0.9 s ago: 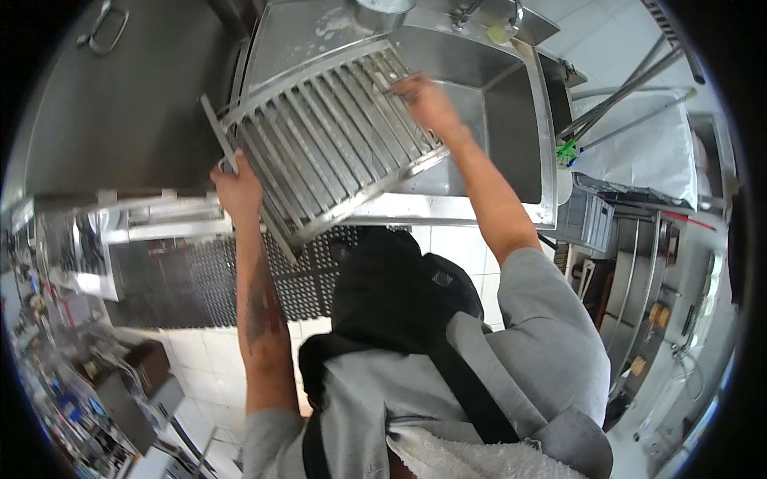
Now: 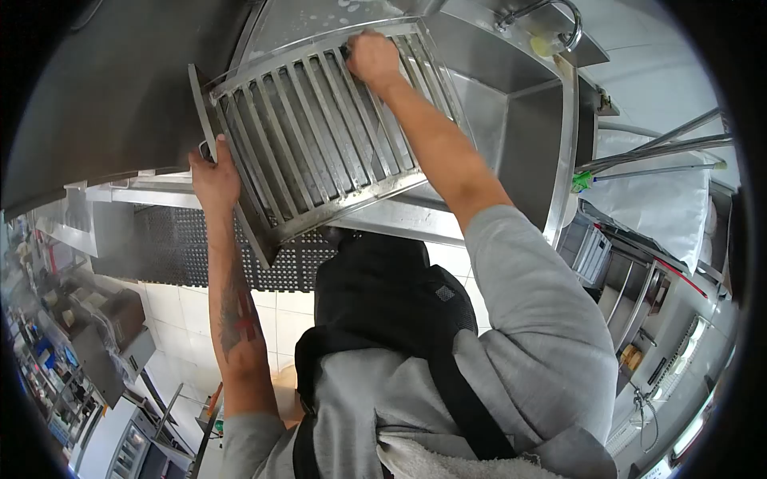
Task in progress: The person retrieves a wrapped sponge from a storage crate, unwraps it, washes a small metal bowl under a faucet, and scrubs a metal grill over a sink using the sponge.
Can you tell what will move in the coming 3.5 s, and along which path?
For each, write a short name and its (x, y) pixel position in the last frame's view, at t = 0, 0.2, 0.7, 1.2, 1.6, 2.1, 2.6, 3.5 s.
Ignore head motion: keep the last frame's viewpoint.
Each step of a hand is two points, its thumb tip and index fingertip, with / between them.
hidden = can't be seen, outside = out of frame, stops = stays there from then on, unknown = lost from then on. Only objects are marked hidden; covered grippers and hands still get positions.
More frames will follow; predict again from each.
small gray scouring sponge: (351, 50) (385, 117) (394, 134) (385, 162) (342, 68) (350, 74) (413, 107) (389, 97)
right hand: (362, 65)/(360, 57) (387, 121)/(382, 114) (397, 132)/(389, 123) (394, 160)/(383, 150) (347, 81)/(348, 74) (355, 87)/(354, 79) (426, 120)/(411, 112) (393, 112)/(393, 102)

